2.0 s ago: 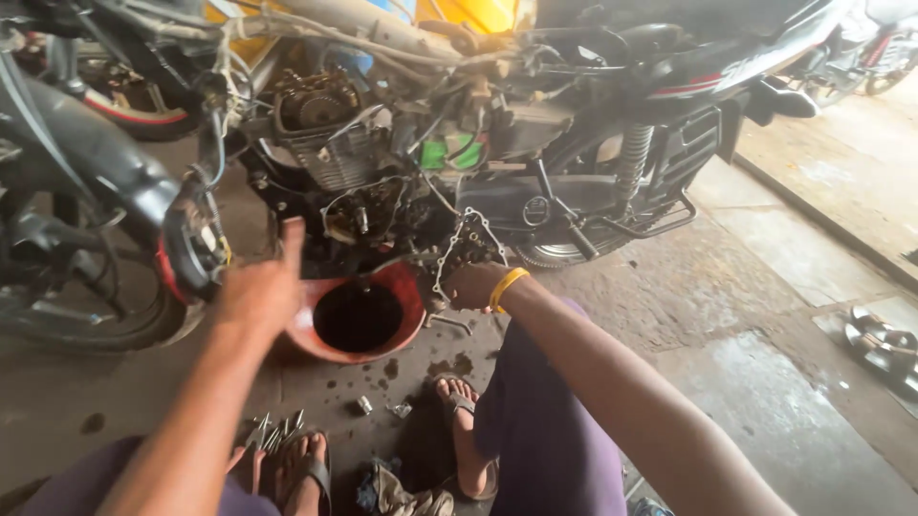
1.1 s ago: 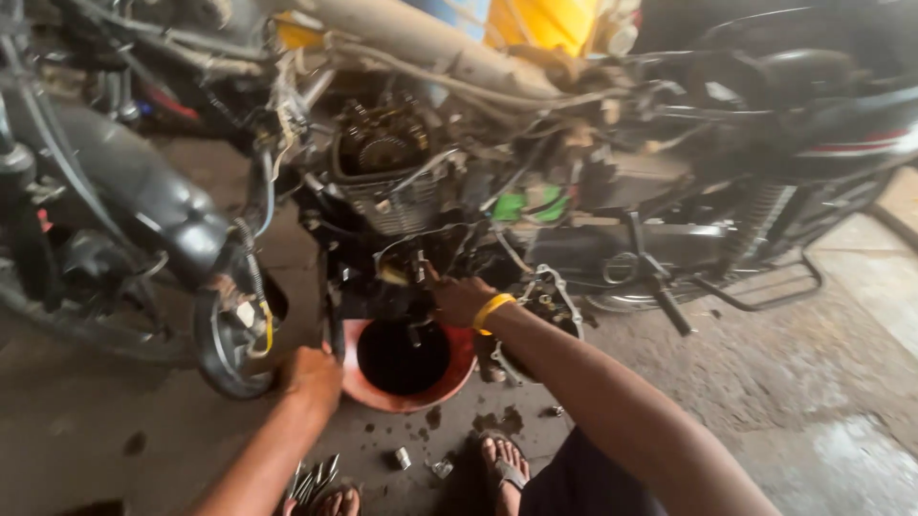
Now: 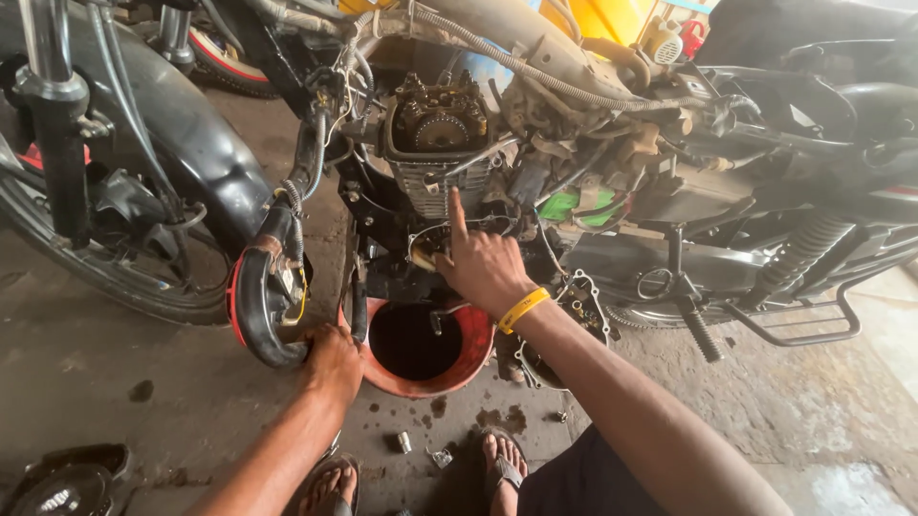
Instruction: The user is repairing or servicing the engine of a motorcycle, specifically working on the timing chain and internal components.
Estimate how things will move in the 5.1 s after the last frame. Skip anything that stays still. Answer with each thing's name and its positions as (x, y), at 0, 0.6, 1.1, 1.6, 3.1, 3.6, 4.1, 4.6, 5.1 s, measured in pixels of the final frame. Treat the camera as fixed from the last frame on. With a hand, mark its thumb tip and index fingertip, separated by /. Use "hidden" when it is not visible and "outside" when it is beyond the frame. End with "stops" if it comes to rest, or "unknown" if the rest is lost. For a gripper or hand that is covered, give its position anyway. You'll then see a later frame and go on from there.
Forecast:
left hand: (354, 357)/(347, 338) (351, 362)/(347, 341) (354, 365)/(352, 342) (357, 365)/(348, 347) (357, 367)/(348, 350) (357, 368)/(348, 350) (361, 371)/(352, 349) (353, 396)/(348, 356) (309, 491)/(292, 435)
right hand: (438, 264)/(463, 190) (443, 218)/(457, 155) (510, 213)/(491, 184) (515, 228)/(499, 189) (516, 232)/(501, 188) (515, 233)/(499, 190) (513, 235)/(499, 191) (508, 235)/(492, 188) (452, 290)/(424, 288)

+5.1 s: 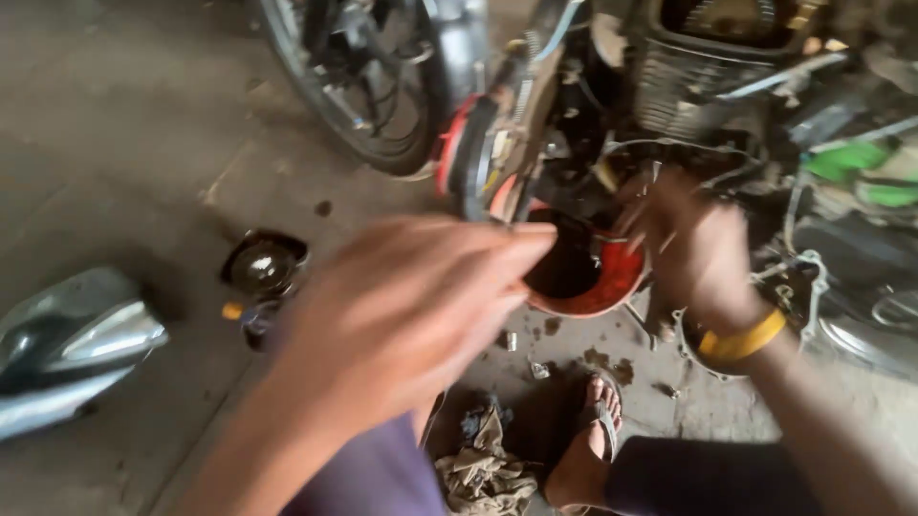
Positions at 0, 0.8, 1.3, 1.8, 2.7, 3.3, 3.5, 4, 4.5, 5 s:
left hand: (520, 296)/(535, 238) (288, 449)/(290, 432) (300, 405)/(292, 406) (401, 285)/(396, 275) (693, 116)/(700, 95) (697, 106)/(711, 81) (699, 104)/(712, 83) (699, 101)/(709, 82) (696, 100)/(704, 81) (705, 97)/(703, 78)
right hand: (652, 207)/(624, 192) (491, 475)/(480, 471) unknown

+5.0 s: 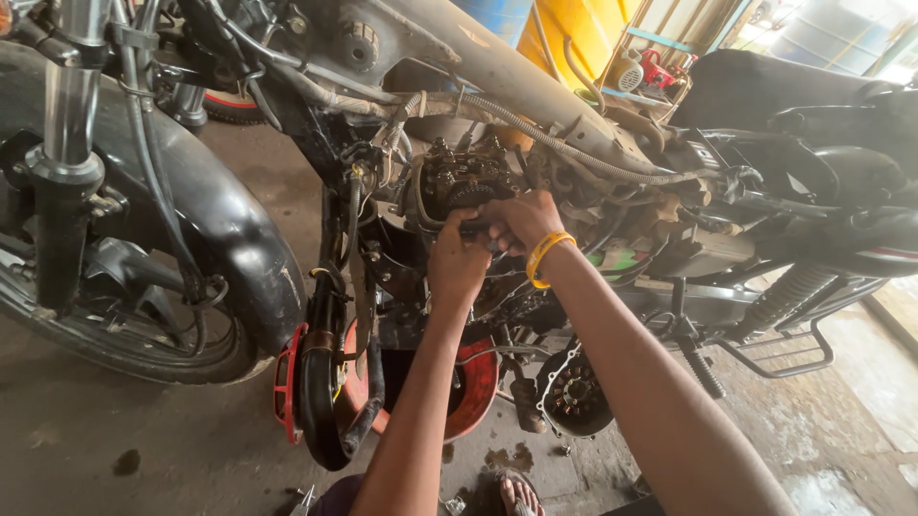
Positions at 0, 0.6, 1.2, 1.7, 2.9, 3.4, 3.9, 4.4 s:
left hand: (487, 235)/(477, 216) (480, 234)/(473, 214) (484, 242)/(469, 207) (478, 246)/(466, 206) (475, 255)/(473, 201) (474, 257)/(470, 200) (470, 252)/(472, 201) (481, 254)/(483, 205)

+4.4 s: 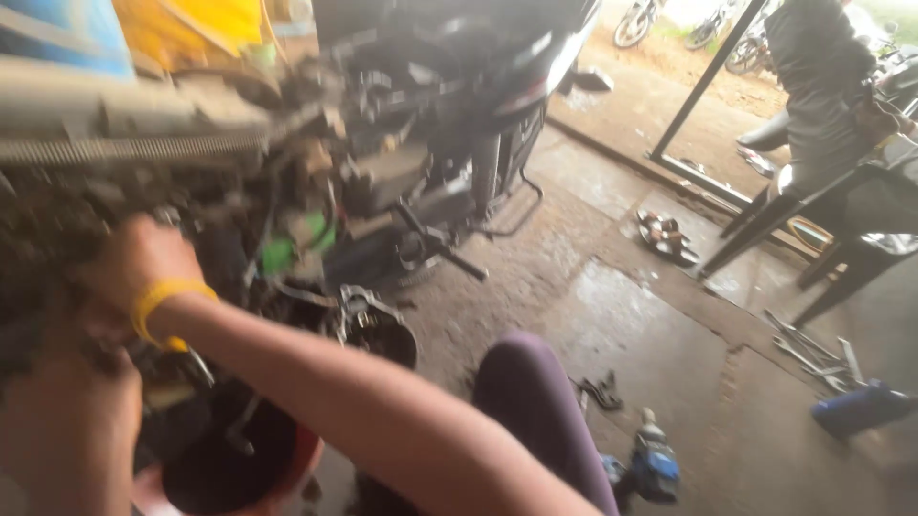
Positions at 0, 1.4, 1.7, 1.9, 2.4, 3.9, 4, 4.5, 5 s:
left hand: (112, 341)/(62, 285) (85, 342)/(101, 339) (44, 345)/outside (91, 356)/outside (103, 344)/(30, 293) (125, 347)/(39, 290) (123, 347)/(42, 287) (118, 345)/(85, 327) (115, 359)/(45, 287)
right hand: (79, 267)/(108, 279) (46, 263)/(72, 291) (43, 256)/(68, 295) (56, 267)/(78, 284) (103, 268)/(102, 290) (109, 264)/(121, 282) (122, 267)/(132, 289) (104, 269)/(111, 294) (91, 273)/(104, 297)

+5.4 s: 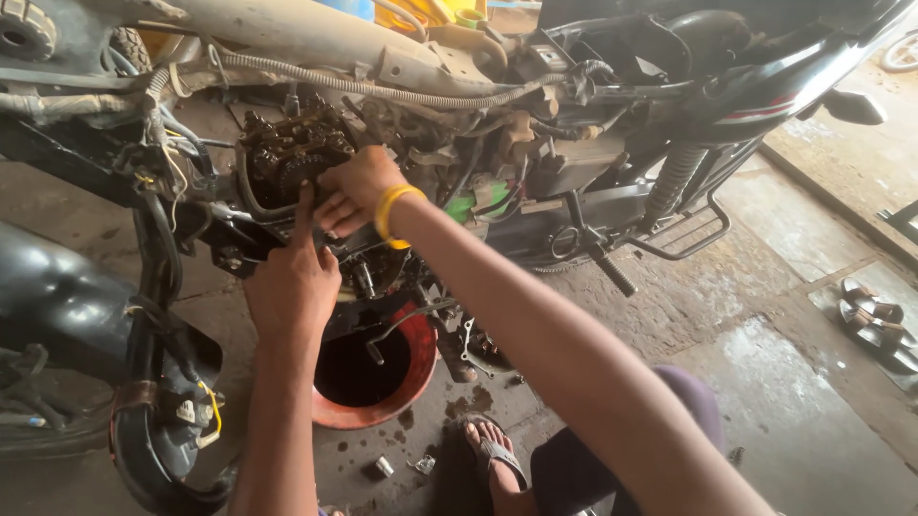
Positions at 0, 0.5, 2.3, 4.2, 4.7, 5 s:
small metal bolt: hidden hidden hidden hidden (438, 433) (420, 422)
left hand: (327, 252)/(303, 182) (323, 252)/(310, 188) outside outside (275, 275)/(206, 229) (275, 241)/(216, 200)
right hand: (324, 180)/(324, 203) (335, 176)/(332, 195) (504, 389)/(479, 372) outside (447, 442)/(440, 419) (427, 430)/(418, 408)

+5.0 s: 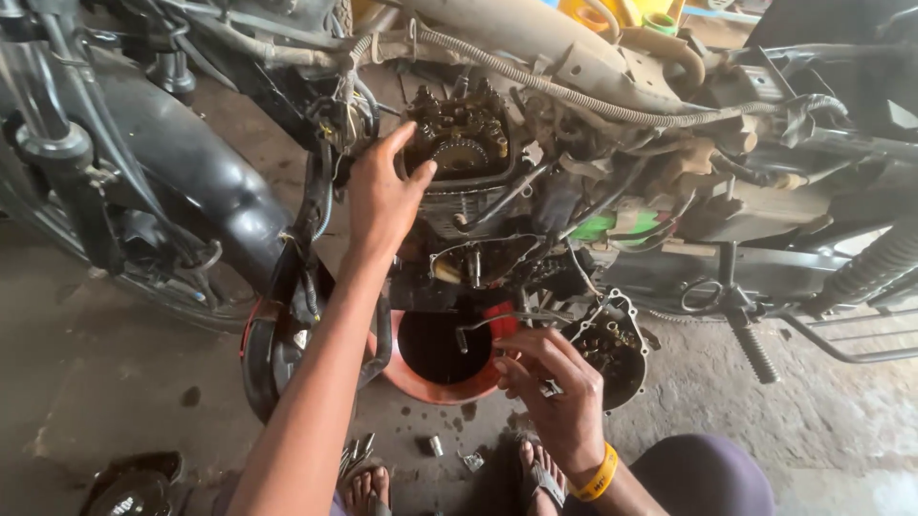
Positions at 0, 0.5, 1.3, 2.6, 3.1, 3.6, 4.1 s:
small metal bolt: (498, 354) (474, 350) (461, 179) (423, 131) hidden hidden hidden
left hand: (434, 167)/(403, 119) (433, 163)/(407, 125) (419, 161)/(409, 121) (422, 166)/(409, 115) (422, 176)/(416, 111) (421, 178)/(420, 115) (414, 175)/(420, 116)
right hand: (501, 363)/(501, 342) (479, 364)/(475, 342) (469, 190)/(468, 170) (460, 163)/(441, 160) (470, 165)/(447, 156) (470, 167)/(442, 168) (462, 176)/(440, 171)

